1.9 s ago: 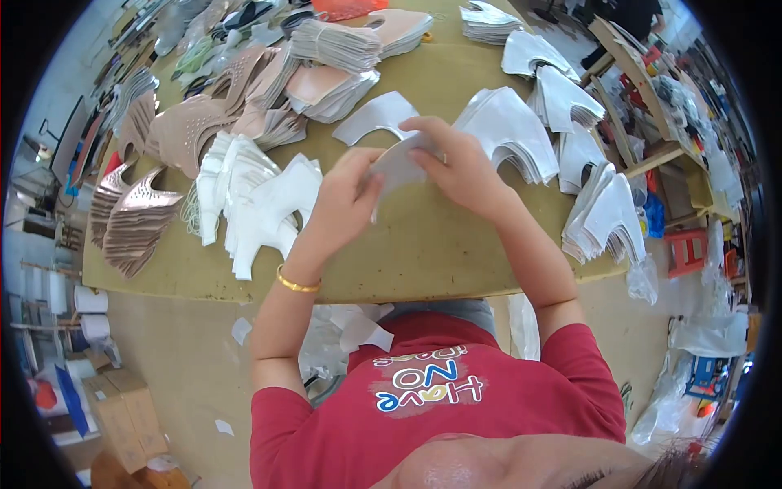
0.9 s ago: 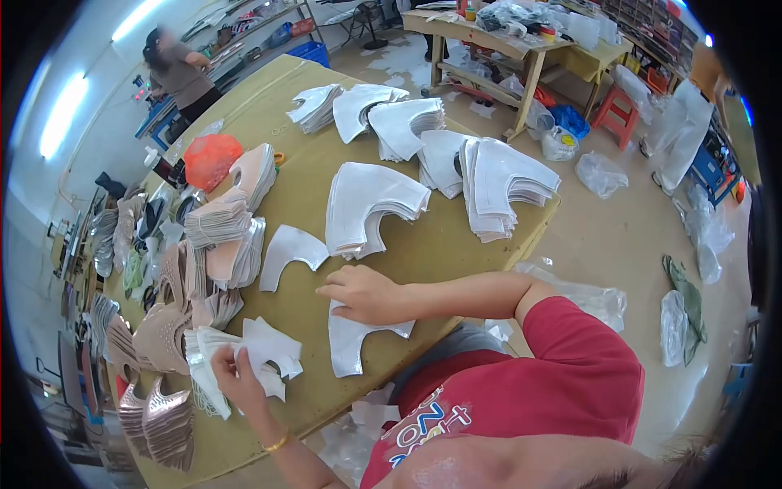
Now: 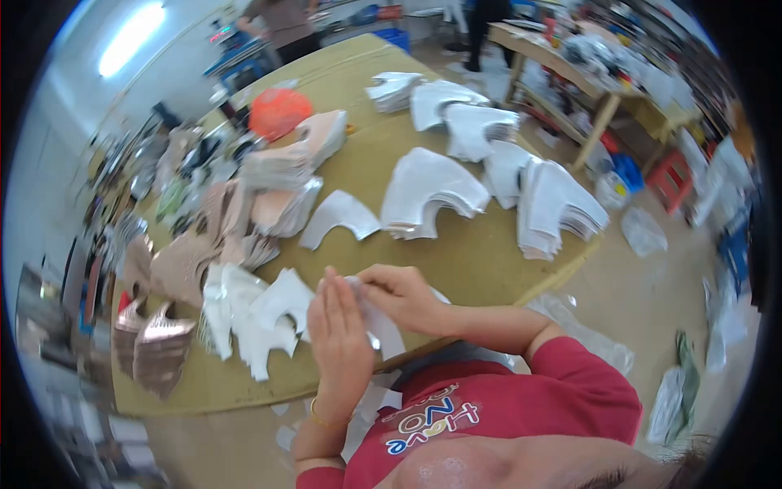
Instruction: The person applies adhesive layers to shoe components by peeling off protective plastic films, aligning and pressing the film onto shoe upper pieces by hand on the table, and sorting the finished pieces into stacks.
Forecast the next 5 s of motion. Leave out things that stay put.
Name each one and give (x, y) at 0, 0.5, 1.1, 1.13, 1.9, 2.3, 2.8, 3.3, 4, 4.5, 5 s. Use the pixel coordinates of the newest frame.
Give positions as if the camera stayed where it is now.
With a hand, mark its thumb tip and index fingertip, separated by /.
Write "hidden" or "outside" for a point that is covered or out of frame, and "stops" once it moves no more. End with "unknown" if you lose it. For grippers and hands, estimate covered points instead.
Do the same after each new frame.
white shoe upper piece: (437, 297) (437, 297) (437, 297) (437, 297) (437, 297) (437, 297) (437, 297) (437, 297) (395, 299) (415, 172) (422, 186)
white shoe upper piece: (340, 211) (340, 211) (340, 211) (340, 211) (340, 211) (340, 211) (340, 211) (340, 211) (340, 211) (344, 209) (355, 219)
translucent adhesive film: (369, 311) (341, 329) (283, 321) (269, 327) (367, 298) (383, 296) (387, 292) (385, 291) (385, 291) (410, 172) hidden
white backing paper: hidden (377, 356) (346, 352) (333, 371) hidden hidden hidden hidden hidden hidden hidden
left hand: (352, 316)/(338, 280) (354, 332)/(346, 323) (237, 318)/(227, 315) (236, 315)/(226, 312) (341, 312)/(332, 297) (362, 314)/(361, 300) (366, 310)/(360, 295) (365, 310)/(359, 295) (364, 309)/(353, 298) (333, 214)/(325, 198) (344, 228)/(311, 212)
right hand: (363, 290)/(357, 285) (361, 298)/(362, 300) (356, 362)/(357, 360) (362, 369)/(361, 365) (408, 285)/(392, 277) (417, 296)/(404, 279) (412, 292)/(395, 261) (412, 291)/(393, 261) (416, 302)/(393, 280) (437, 190)/(429, 134) (404, 213)/(384, 168)

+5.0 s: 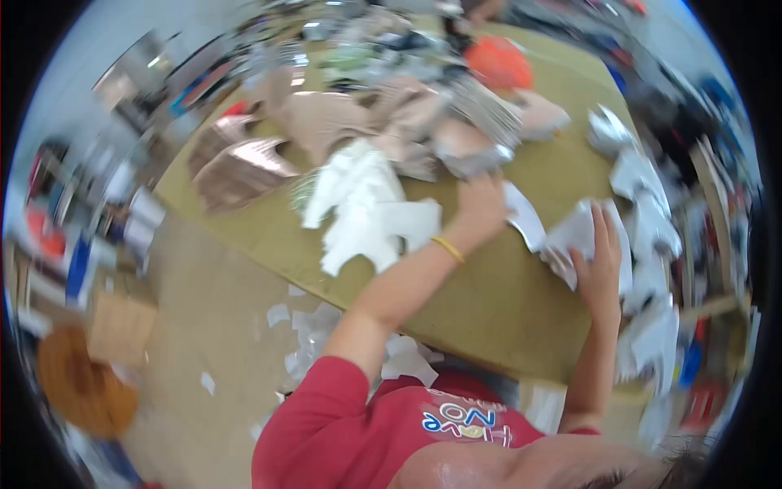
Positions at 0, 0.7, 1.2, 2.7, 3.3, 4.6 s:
white shoe upper piece: (518, 210) (494, 294) (504, 288) (508, 293) stops
translucent adhesive film: (408, 220) (408, 220) (420, 231) (442, 301) (496, 275) (496, 297)
white backing paper: hidden hidden hidden (475, 358) (471, 382) hidden
left hand: (510, 212)/(493, 174) (426, 266)/(429, 248) (431, 215)/(428, 197) (459, 303)/(450, 295) (480, 288)/(489, 290) (474, 295)/(477, 280)
right hand: (575, 251)/(595, 205) (509, 308)/(525, 271) (511, 308)/(530, 275) (470, 311)/(465, 318) (514, 319)/(548, 298) (521, 309)/(527, 275)

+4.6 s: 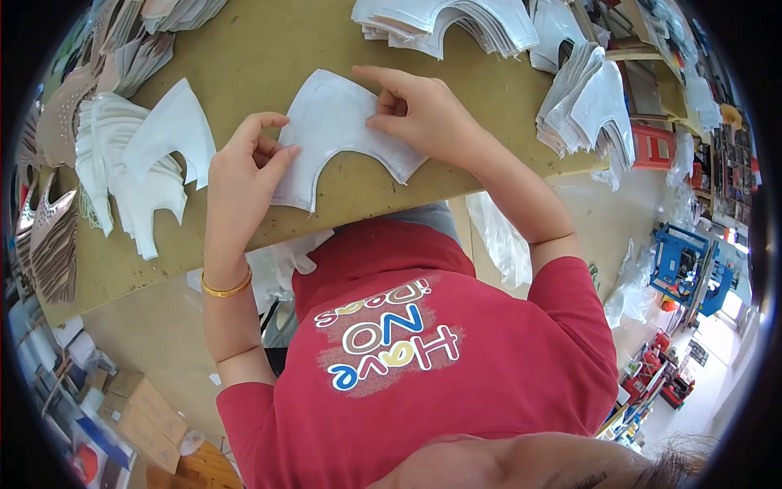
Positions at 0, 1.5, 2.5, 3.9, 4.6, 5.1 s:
white shoe upper piece: (335, 116) (335, 116) outside hidden hidden hidden
translucent adhesive film: (335, 123) (333, 122) outside hidden hidden hidden
stack of white shoe uppers: (445, 17) (445, 17) (445, 17) (469, 7) outside hidden
left hand: (292, 151)/(284, 128) (295, 150)/(286, 131) (394, 1)/outside (418, 83)/outside (367, 13)/outside (363, 35)/outside
right hand: (375, 124)/(356, 73) (374, 122)/(353, 73) (476, 54)/outside (480, 105)/outside (444, 33)/outside outside

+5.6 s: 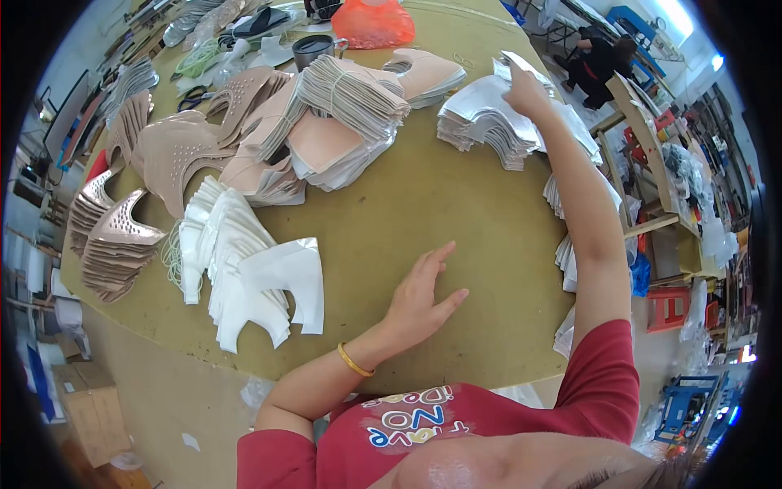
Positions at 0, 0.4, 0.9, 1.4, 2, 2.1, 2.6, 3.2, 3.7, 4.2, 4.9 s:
bundle of pink shoe uppers: (352, 94) (333, 87) (419, 96) (442, 143) (443, 152) (444, 123) (365, 49) (368, 79) stops
bundle of pink shoe uppers: (337, 149) (337, 149) (337, 149) (337, 149) (337, 149) (337, 149) (337, 149) (325, 152) (397, 210) (455, 285) (511, 206)
thin white string: hidden hidden hidden hidden hidden hidden hidden hidden (378, 227) (415, 295) (422, 275)
left hand: (462, 295)/(449, 245) (455, 288)/(443, 242) (437, 263)/(413, 222) (391, 272)/(327, 193) (406, 266)/(338, 194) (412, 258)/(352, 197) (433, 260)/(405, 211) (389, 224)/(358, 211) (413, 262)/(368, 194) (428, 296)/(425, 229) (419, 287)/(416, 303)
right hand: (496, 95)/(508, 65) (341, 124)/(355, 67) (479, 135)/(465, 94) (517, 180)/(482, 122) (514, 171)/(477, 121) (515, 149)/(469, 113) (406, 44)/(390, 50) (357, 172)/(313, 137) (433, 244)/(432, 202) (485, 327)/(472, 227) (555, 228)/(524, 203)

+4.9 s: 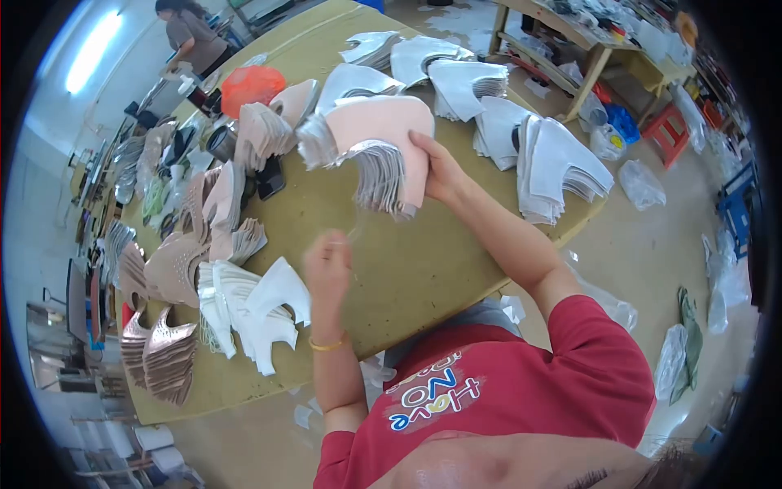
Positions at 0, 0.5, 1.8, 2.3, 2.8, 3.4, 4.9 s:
bundle of pink shoe uppers: (376, 142) (304, 194) (302, 212) stops
thin white string: (352, 232) (219, 356) (228, 374) stops
white shoe upper piece: hidden hidden (386, 230) (388, 265) stops
translucent adhesive film: (281, 286) (281, 286) (281, 286) (281, 286) (276, 295) (364, 305) (357, 281)
left hand: (338, 237)/(347, 250) (217, 357)/(223, 355) (353, 265)/(357, 267) (273, 270)/(265, 259) (256, 283)/(253, 281) (351, 292)/(346, 267) (336, 297)/(328, 295)
right hand: (413, 128)/(391, 132) (305, 177)/(304, 181) (439, 228)/(432, 214) (422, 280)/(413, 247) (407, 284)/(404, 249) (360, 275)/(353, 285) (381, 276)/(371, 264)

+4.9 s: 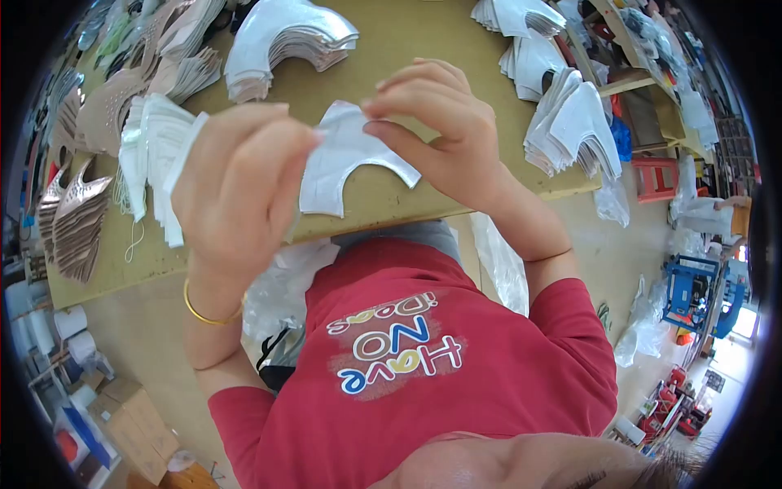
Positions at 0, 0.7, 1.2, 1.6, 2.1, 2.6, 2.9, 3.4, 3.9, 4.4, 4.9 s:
white shoe upper piece: (349, 142) (349, 142) (349, 142) (349, 142) (349, 142) (349, 142) (350, 137) (429, 38) (440, 40) stops
translucent adhesive film: (337, 127) (356, 151) (353, 142) (352, 143) (353, 143) (351, 143) (350, 141) (430, 41) (440, 43) stops
white shoe upper piece: hidden hidden hidden hidden hidden hidden hidden (290, 9) (331, 21) (346, 130) (349, 129)
left hand: (303, 136)/(299, 121) (321, 179)/(317, 157) (324, 162)/(309, 129) (322, 165)/(308, 129) (325, 164)/(311, 128) (326, 166)/(312, 131) (323, 166)/(310, 135) (266, 27)/(238, 21) (306, 59)/(289, 19) (203, 137)/(189, 124) (186, 129)/(178, 125)
right hand: (370, 134)/(369, 108) (409, 148)/(400, 126) (389, 141)/(370, 98) (388, 141)/(368, 96) (389, 141)/(371, 102) (388, 143)/(362, 117) (385, 158)/(363, 129) (463, 57)/(451, 19) (396, 56)/(416, 10) (368, 132)/(377, 102) (373, 111)/(378, 77)

